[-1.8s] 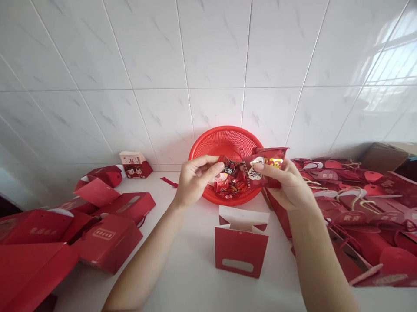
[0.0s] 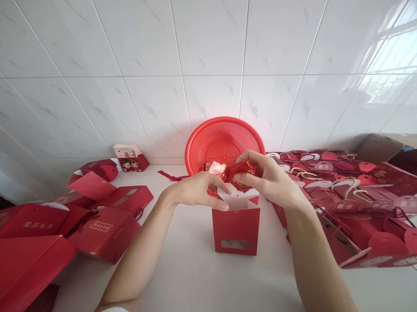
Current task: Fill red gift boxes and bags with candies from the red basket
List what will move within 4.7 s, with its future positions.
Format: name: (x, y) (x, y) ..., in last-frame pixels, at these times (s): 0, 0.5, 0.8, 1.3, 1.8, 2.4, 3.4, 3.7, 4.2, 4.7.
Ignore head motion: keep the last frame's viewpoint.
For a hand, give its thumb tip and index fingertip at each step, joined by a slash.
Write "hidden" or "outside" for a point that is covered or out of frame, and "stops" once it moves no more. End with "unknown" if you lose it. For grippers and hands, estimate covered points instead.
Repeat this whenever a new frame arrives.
red gift bag with window: (237, 225) (236, 228) (235, 230) (236, 227) (237, 219) (234, 203) (241, 184) (236, 187) (230, 194) (223, 194)
bunch of red candy packets: (243, 175) (241, 194) (236, 200) hidden hidden hidden hidden hidden hidden hidden
left hand: (229, 209)/(233, 196) (230, 212)/(235, 200) (229, 215)/(234, 203) (230, 212)/(242, 198) (229, 201)/(234, 197) (228, 195)/(228, 194) (226, 160)/(218, 134) (223, 160)/(218, 144) (218, 164)/(217, 161) (211, 158)/(210, 151)
right hand: (236, 174)/(237, 174) (236, 200)/(231, 198) (229, 210)/(223, 206) (230, 210)/(229, 217) (234, 197)/(227, 197) (239, 188)/(234, 185) (246, 155)/(242, 149) (242, 154)/(239, 153) (242, 153)/(239, 161) (238, 159)/(236, 172)

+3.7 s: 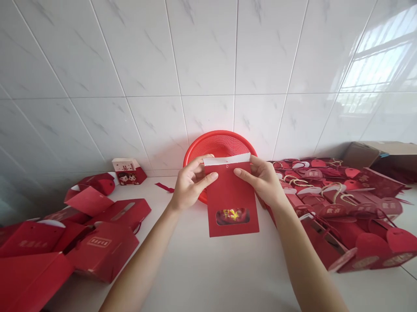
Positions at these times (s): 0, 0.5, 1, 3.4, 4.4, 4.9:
red gift bag with window: (231, 196) (227, 203) (219, 202) hidden hidden hidden
red gift bag with cartoon couple: (89, 201) (89, 201) (89, 201) (89, 201) (168, 187) (214, 178)
left hand: (219, 173)/(215, 157) (215, 176)/(214, 173) (209, 171)/(208, 165) (133, 164)/(122, 164) unknown
right hand: (236, 167)/(233, 165) (235, 166)/(233, 173) (232, 172)/(231, 183) unknown

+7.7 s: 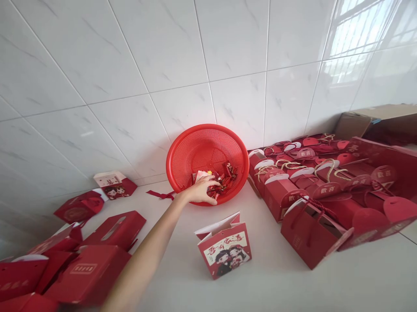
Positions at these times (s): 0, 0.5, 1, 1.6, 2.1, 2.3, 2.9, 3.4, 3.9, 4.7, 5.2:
handful of red wrapped candies: hidden (208, 188) (207, 179) (203, 174) (206, 169) (207, 168) (208, 171) (208, 175) (207, 178) (239, 157) (240, 156)
pink and white candy packet: (203, 175) (203, 175) (203, 175) (203, 175) (203, 175) (203, 175) (203, 175) (203, 175) (203, 175) (204, 178) (196, 156)
left hand: (216, 204)/(220, 187) (212, 195)/(215, 185) (209, 182)/(206, 168) (207, 181)/(205, 165) (201, 173)/(203, 165) (198, 170)/(204, 167) (199, 170)/(205, 168) (208, 180)/(204, 166) (201, 170)/(204, 173) (200, 188)/(199, 174) (189, 161)/(193, 153)

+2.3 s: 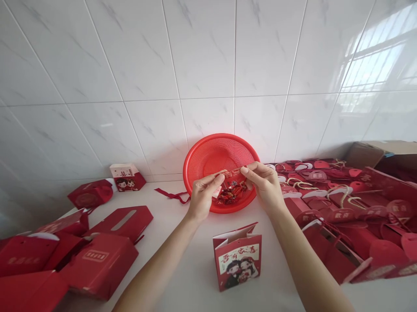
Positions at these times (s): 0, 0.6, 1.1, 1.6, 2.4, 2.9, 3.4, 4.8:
handful of red wrapped candies: (233, 174) (232, 177) (232, 181) (231, 184) (263, 169) (264, 168) (269, 167) (260, 171)
pink and white candy packet: (216, 181) (216, 181) (216, 181) (216, 181) (216, 184) (212, 161) (214, 177) (211, 176)
left hand: (224, 175)/(228, 173) (225, 175)/(227, 174) (231, 186)/(226, 172) (228, 175)/(227, 179) (211, 193)/(212, 179) (205, 165)/(209, 158) (212, 175)/(216, 176) (219, 182)/(218, 180)
right hand: (241, 168)/(246, 177) (243, 168)/(242, 175) (240, 171)/(241, 177) (240, 168)/(244, 181) (257, 162)/(258, 163) (258, 161)/(257, 160) (264, 159)/(261, 159) (255, 162)/(253, 166)

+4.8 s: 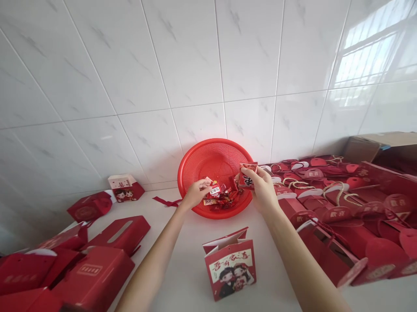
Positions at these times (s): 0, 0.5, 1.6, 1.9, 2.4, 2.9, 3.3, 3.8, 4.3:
handful of red wrapped candies: (248, 175) (242, 179) (243, 175) (239, 176) (237, 176) (235, 177) (230, 179) (228, 179) (230, 183)
left hand: (213, 188)/(213, 185) (227, 177)/(229, 176) (221, 178)/(221, 176) (220, 183)/(224, 182) (225, 185)/(230, 184) (229, 186)/(225, 180) (224, 184)/(218, 181) (219, 181)/(217, 183) (219, 181)/(216, 185)
right hand: (242, 166)/(242, 171) (237, 166)/(235, 172) (234, 173)/(236, 172) (233, 171)/(235, 171) (232, 169)/(233, 169) (226, 174)/(229, 170) (221, 180)/(226, 178) (221, 183)/(226, 179) (225, 178)/(225, 181)

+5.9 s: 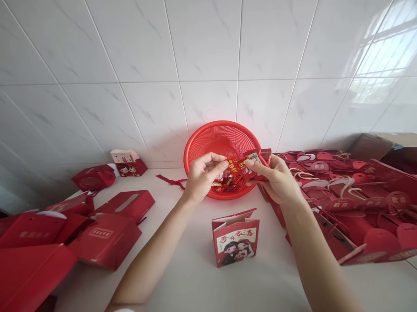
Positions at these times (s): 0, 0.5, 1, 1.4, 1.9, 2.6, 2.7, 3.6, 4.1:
red gift bag with cartoon couple: (236, 240) (236, 240) (236, 240) (234, 238) (228, 230) (229, 232) (231, 234) (246, 255) (248, 259)
handful of red wrapped candies: (250, 166) (259, 168) (264, 173) (263, 192) (242, 192) (234, 188) (235, 188) (253, 217) hidden
red plastic basket: (223, 159) (223, 159) (223, 159) (223, 159) (223, 159) (223, 159) (223, 159) (223, 159) (220, 169)
left hand: (233, 163)/(225, 163) (226, 173)/(219, 175) (234, 213)/(233, 215) (230, 203)/(234, 205) (228, 202)/(233, 193) (236, 224)/(239, 196) (237, 228)/(242, 197) (226, 214)/(233, 206) (195, 184)/(194, 180)
right hand: (246, 162)/(247, 161) (247, 175)/(248, 167) (247, 185)/(249, 179) (252, 205)/(244, 199) (238, 196)/(231, 196) (224, 196)/(223, 195) (224, 199)/(225, 194) (246, 224)/(253, 231) (241, 229)/(252, 231)

